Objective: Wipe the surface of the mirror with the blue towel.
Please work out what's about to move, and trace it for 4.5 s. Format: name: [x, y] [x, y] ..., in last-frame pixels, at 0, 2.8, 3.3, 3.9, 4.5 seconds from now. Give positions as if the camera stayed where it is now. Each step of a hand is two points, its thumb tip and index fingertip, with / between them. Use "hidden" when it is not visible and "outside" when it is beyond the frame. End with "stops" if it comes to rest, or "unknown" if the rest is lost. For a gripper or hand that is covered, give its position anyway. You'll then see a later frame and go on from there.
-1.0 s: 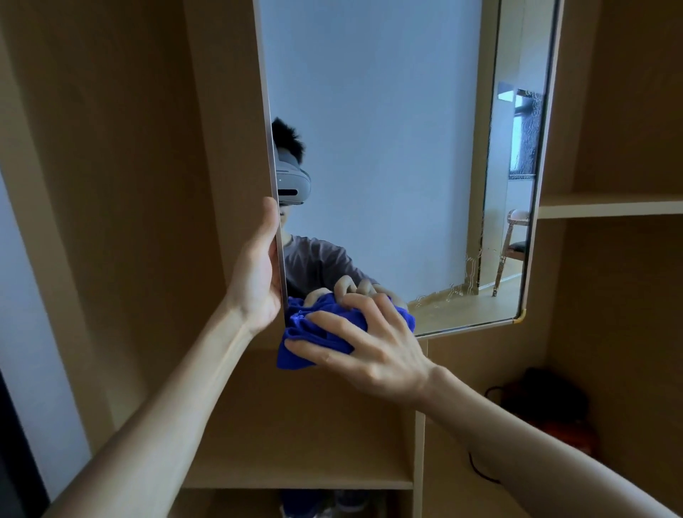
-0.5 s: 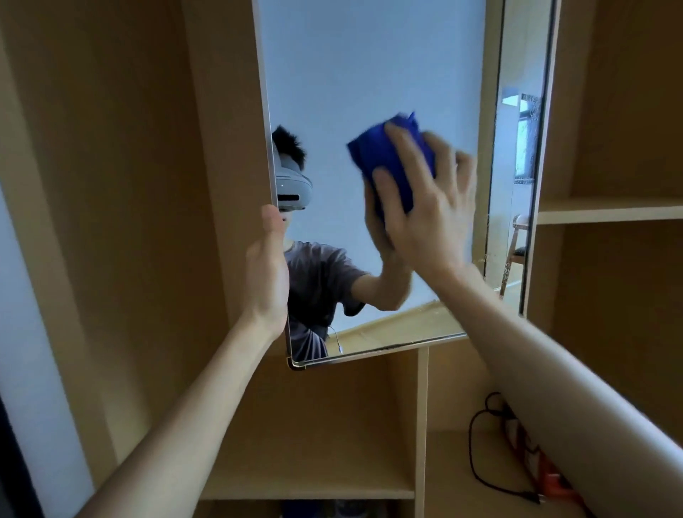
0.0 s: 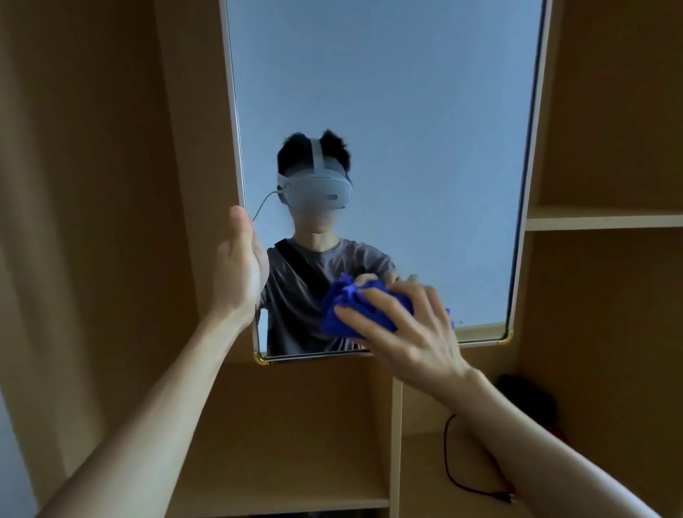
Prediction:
blue towel: [368, 310] [388, 369] [266, 421] [560, 300] [537, 219]
framed rectangular mirror: [386, 171] [377, 182] [373, 171] [368, 158] [362, 144]
right hand: [359, 315]/[347, 297] [432, 349]/[437, 353] [300, 371]/[301, 369] [588, 265]/[578, 253] [560, 160]/[542, 177]

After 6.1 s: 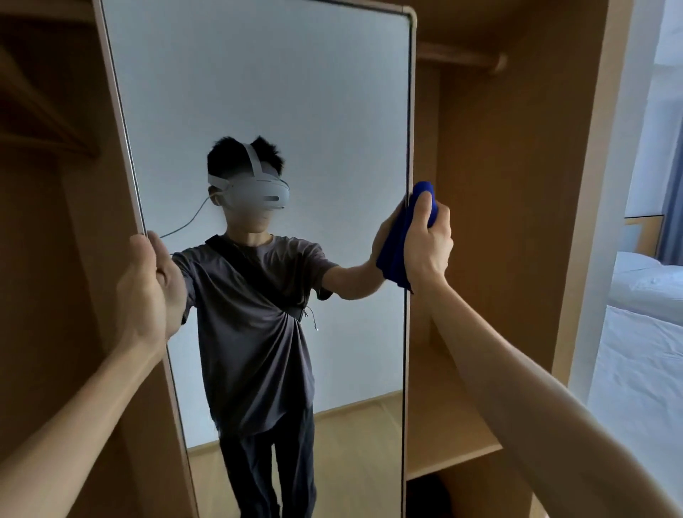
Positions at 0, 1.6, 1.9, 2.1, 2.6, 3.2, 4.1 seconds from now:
blue towel: [414, 235] [413, 149] [412, 59] [413, 92] [409, 132] [305, 8] outside
framed rectangular mirror: [277, 267] hidden hidden hidden [269, 175] [273, 167] [273, 154]
right hand: [430, 194]/[424, 202] [428, 103]/[419, 116] outside/[426, 19] [430, 20]/[421, 54] [427, 70]/[417, 95] outside outside

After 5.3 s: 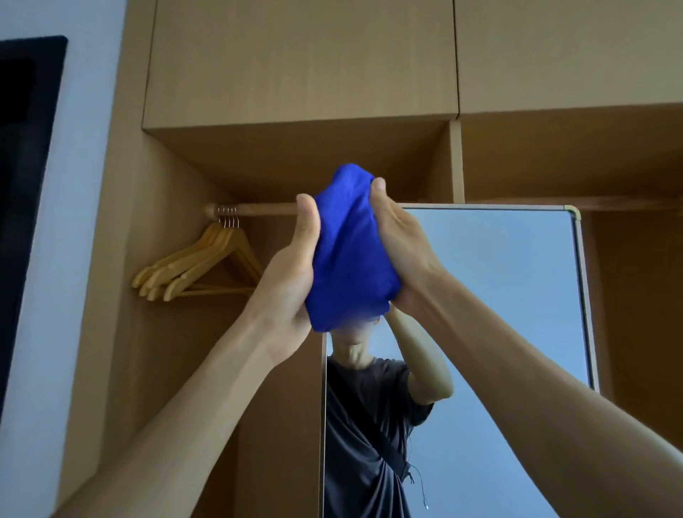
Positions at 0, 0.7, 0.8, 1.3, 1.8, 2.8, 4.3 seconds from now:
blue towel: [350, 248] [270, 242] [291, 244] [322, 247] [321, 282] [319, 364] [322, 396]
framed rectangular mirror: [459, 368] [459, 361] [460, 360] [462, 363] [469, 384] [478, 427] [465, 439]
left hand: [309, 204]/[360, 216] [269, 190]/[270, 203] [293, 193]/[298, 213] [339, 200]/[321, 201] [348, 242]/[320, 237] [337, 322]/[319, 317] [345, 360]/[319, 347]
right hand: [376, 178]/[343, 216] [394, 165]/[402, 205] [395, 180]/[412, 222] [401, 180]/[419, 221] [411, 187]/[421, 225] [429, 374]/[428, 339] [427, 374]/[429, 339]

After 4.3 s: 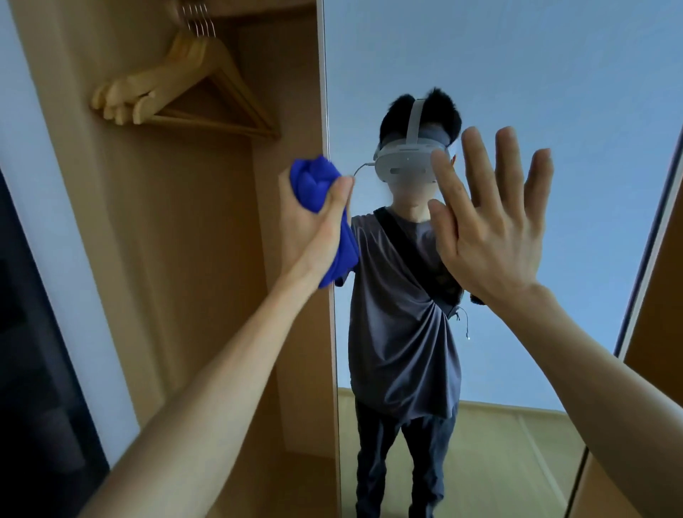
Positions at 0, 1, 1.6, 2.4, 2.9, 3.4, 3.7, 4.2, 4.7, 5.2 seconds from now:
blue towel: [326, 219] [329, 327] [329, 357] outside outside outside outside [336, 421] outside outside
framed rectangular mirror: [486, 256] [489, 269] [465, 355] outside outside outside outside [450, 515] [451, 516] outside
left hand: [350, 177]/[320, 167] [345, 298]/[328, 283] [349, 322]/[327, 301] outside/[338, 503] outside outside outside/[339, 491] [355, 418]/[335, 396] outside/[341, 496] outside
right hand: [450, 191]/[457, 147] [454, 272]/[449, 245] [450, 313]/[447, 280] [434, 471]/[432, 444] [427, 480]/[430, 447] [431, 480]/[433, 449] [431, 473]/[432, 446] [427, 463]/[428, 436] [425, 463]/[427, 434] outside

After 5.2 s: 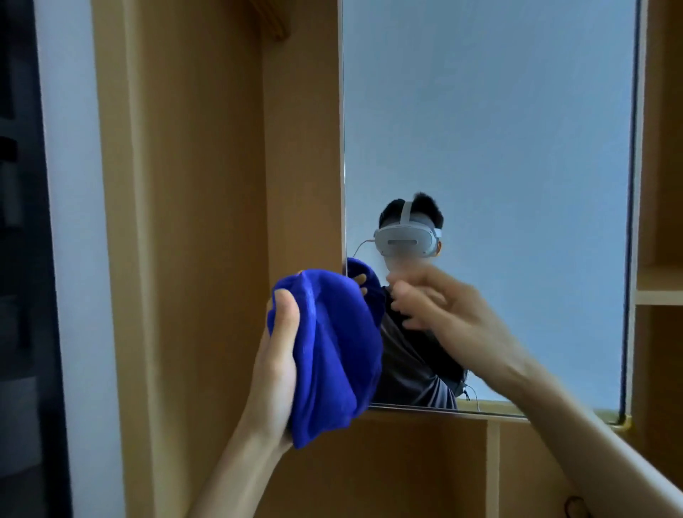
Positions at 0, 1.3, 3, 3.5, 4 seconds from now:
blue towel: [326, 352] [468, 340] [591, 381] [376, 370] [550, 316]
framed rectangular mirror: [489, 208] [489, 208] [473, 240] [473, 237] [473, 234]
left hand: [295, 293]/[334, 291] [384, 319]/[403, 322] [340, 245]/[351, 294] unknown
right hand: [392, 281]/[385, 284] [491, 253]/[497, 274] [552, 386]/[582, 378] [331, 396]/[343, 372] [501, 325]/[531, 302]

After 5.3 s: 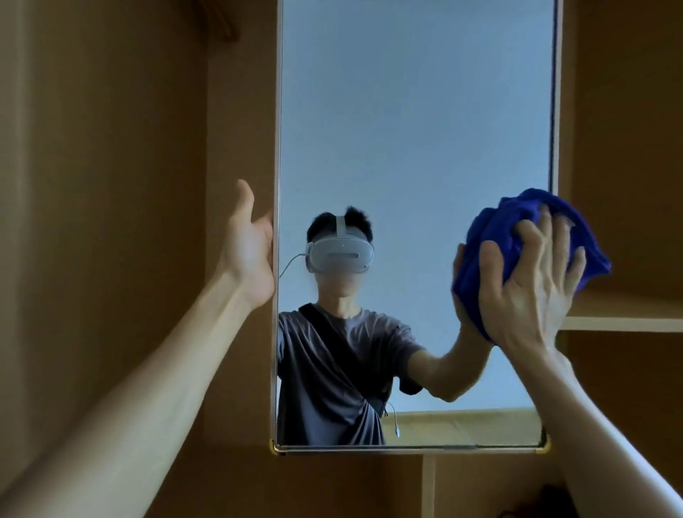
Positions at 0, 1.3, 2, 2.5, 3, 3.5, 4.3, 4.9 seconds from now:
blue towel: [523, 262] [370, 161] [526, 41] outside outside outside outside outside
framed rectangular mirror: [414, 224] [416, 171] outside outside outside outside outside outside
left hand: [241, 178]/[309, 197] [263, 196]/[304, 209] outside/[293, 13] outside outside outside outside outside
right hand: [490, 246]/[512, 227] [320, 173]/[336, 157] [522, 15]/[528, 32] outside outside outside outside outside

